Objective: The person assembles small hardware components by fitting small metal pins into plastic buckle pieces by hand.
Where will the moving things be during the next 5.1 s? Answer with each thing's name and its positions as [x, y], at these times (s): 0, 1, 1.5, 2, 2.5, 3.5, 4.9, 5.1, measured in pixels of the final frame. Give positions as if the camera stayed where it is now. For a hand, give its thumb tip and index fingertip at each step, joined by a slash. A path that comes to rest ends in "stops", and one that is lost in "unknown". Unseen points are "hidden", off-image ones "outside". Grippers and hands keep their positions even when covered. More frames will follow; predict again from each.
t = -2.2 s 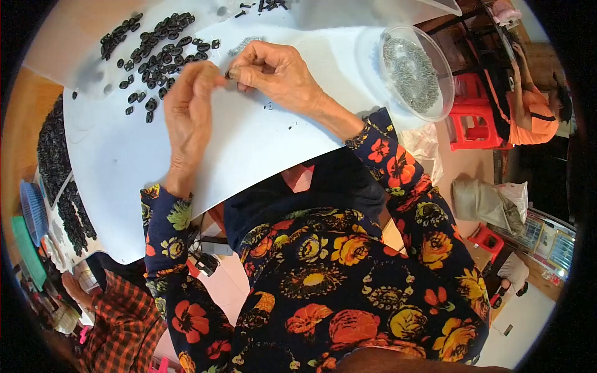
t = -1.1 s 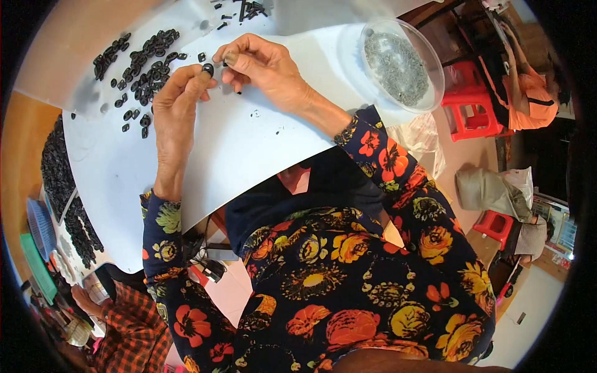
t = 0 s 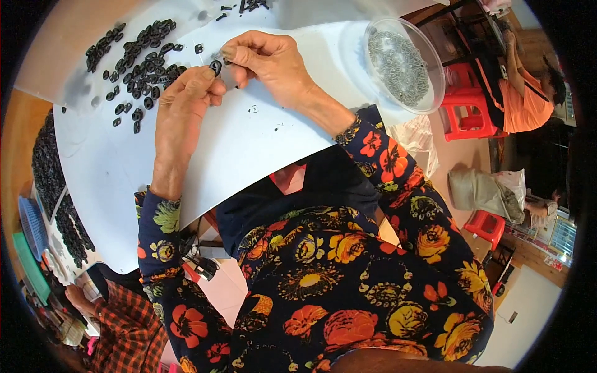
small black buckle insert: [227, 62] [208, 77] [214, 77] [213, 79] [213, 81] hidden hidden hidden
left hand: [204, 73]/[217, 77] [192, 73]/[201, 83] [203, 73]/[215, 78] [199, 73]/[208, 91] [200, 73]/[209, 87] [204, 70]/[215, 86] [178, 75]/[192, 94] [183, 70]/[196, 90]
right hand: [230, 50]/[223, 54] [222, 74]/[215, 62] [225, 74]/[217, 60] [223, 75]/[215, 63] [217, 90]/[210, 66] [215, 83]/[222, 68] [201, 50]/[209, 44] [205, 52]/[209, 48]

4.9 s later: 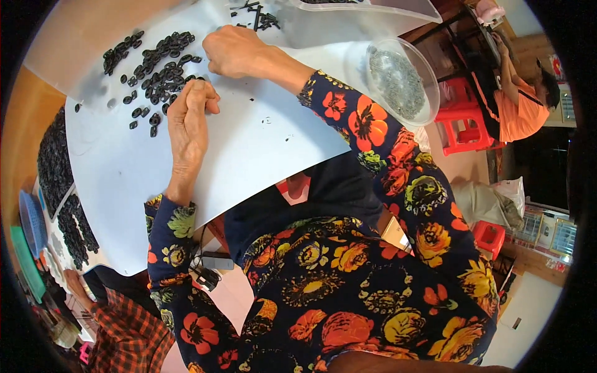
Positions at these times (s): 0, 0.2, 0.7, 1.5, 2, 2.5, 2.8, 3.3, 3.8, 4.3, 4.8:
small black buckle insert: hidden hidden [218, 84] [222, 92] [229, 92] [229, 91] [227, 90] [220, 90] [224, 89] stops
tiny metal spring pin: hidden hidden hidden hidden hidden hidden hidden [210, 56] [224, 82] stops
left hand: [200, 84]/[210, 103] [204, 80]/[214, 100] [214, 86]/[224, 89] [217, 95]/[225, 98] [224, 95]/[229, 99] [223, 95]/[229, 98] [222, 95]/[228, 100] [214, 94]/[221, 99] [218, 92]/[225, 96] stops
right hand: [218, 63]/[225, 58] [221, 65]/[225, 61] [226, 83]/[222, 74] [229, 75]/[230, 76] [233, 41]/[227, 37] [227, 46]/[229, 45] [224, 51]/[221, 51] [226, 60]/[221, 59] [233, 80]/[224, 72] [230, 81]/[223, 77] [226, 82]/[228, 87]

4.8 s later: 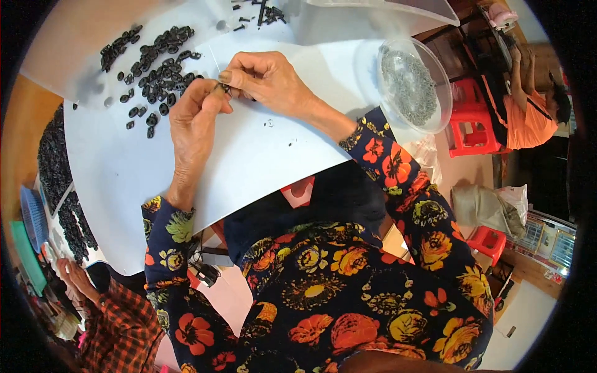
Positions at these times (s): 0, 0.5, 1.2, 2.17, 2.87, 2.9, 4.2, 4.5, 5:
small black buckle insert: [225, 88] [224, 85] [220, 80] [235, 56] [230, 64] stops
left hand: [218, 92]/[225, 93] [220, 89]/[230, 89] [187, 76]/[188, 70] [212, 71]/[213, 60] [208, 65]/[218, 58] [206, 64]/[216, 57] [218, 74]/[224, 63] [208, 68]/[212, 58] [218, 67]/[228, 65]
right hand: [224, 79]/[226, 85] [225, 77]/[228, 84] [224, 78]/[222, 77] [240, 52]/[233, 55] [236, 58]/[230, 55] [236, 59]/[230, 56] [240, 68]/[229, 58] [240, 64]/[229, 54] [235, 59]/[226, 49]

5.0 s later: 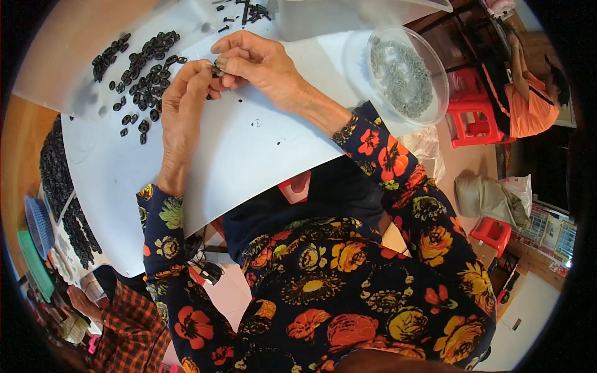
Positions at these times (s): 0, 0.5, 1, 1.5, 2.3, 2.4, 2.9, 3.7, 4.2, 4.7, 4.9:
small black buckle insert: [219, 70] [216, 92] [220, 67] [219, 74] [217, 77] [216, 78] [215, 75] [213, 76] hidden hidden hidden
black oval plastic buckle shell: [214, 71] [213, 72] [212, 72] [204, 67] [208, 69] [211, 70] [210, 68] [210, 69] [212, 79] [218, 83] [220, 83]
left hand: [207, 72]/[217, 69] [204, 71]/[217, 76] [213, 80]/[225, 72] [195, 72]/[214, 80] [195, 75]/[209, 88] [198, 74]/[210, 91] [202, 70]/[215, 89] [202, 72]/[210, 89] [201, 77]/[208, 93] [209, 80]/[214, 96] [208, 78]/[217, 94]
right hand: [223, 62]/[214, 53] [226, 88]/[204, 78] [231, 62]/[221, 54] [229, 70]/[219, 63] [225, 75]/[212, 60] [226, 75]/[213, 62] [224, 76]/[210, 60] [221, 76]/[215, 60] [217, 95]/[208, 70] [219, 97]/[218, 77] [218, 95]/[221, 78]

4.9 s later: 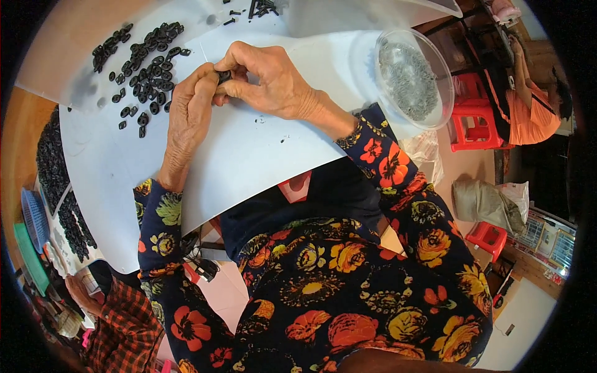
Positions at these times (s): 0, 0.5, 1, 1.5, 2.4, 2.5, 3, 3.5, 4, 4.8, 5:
small black buckle insert: hidden hidden hidden [204, 77] [207, 80] [208, 79] [212, 78] [210, 72] [190, 74] [178, 71] [180, 72]
left hand: [211, 71]/[220, 88] [174, 37]/[191, 55] [184, 5]/[197, 31] [138, 66]/[159, 84] [163, 70]/[180, 84] [172, 69]/[188, 84] [203, 76]/[218, 86] [208, 79]/[219, 76] [184, 76]/[195, 79] [173, 75]/[179, 79] [173, 76]/[180, 80]
right hand: [221, 88]/[225, 71] [228, 62]/[232, 51] [246, 44]/[244, 38] [224, 55]/[219, 49] [222, 87]/[221, 78] [219, 79]/[218, 73] [222, 72]/[214, 69] [220, 77]/[217, 72] [236, 54]/[229, 48] [233, 49]/[229, 46] [231, 55]/[232, 50]

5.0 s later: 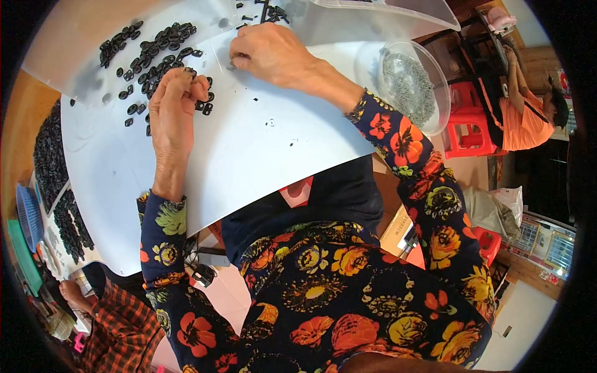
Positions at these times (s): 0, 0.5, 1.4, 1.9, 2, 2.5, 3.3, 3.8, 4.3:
small black buckle insert: [190, 73] [181, 71] [187, 71] [215, 80] [223, 82] [228, 83] stops
left hand: [184, 76]/[190, 81] [175, 76]/[185, 78] [179, 74]/[188, 73] [209, 83]/[220, 91] [216, 85]/[227, 93] [223, 86]/[231, 93] [230, 87]/[236, 92] [229, 86]/[236, 91] [226, 85]/[236, 86]
right hand: [240, 59]/[240, 55] [227, 62]/[225, 57] [215, 64]/[215, 56] [244, 78]/[235, 71] [244, 75]/[236, 69] [239, 76]/[229, 65] [241, 75]/[229, 62] [241, 76]/[233, 72] [239, 66]/[239, 72]

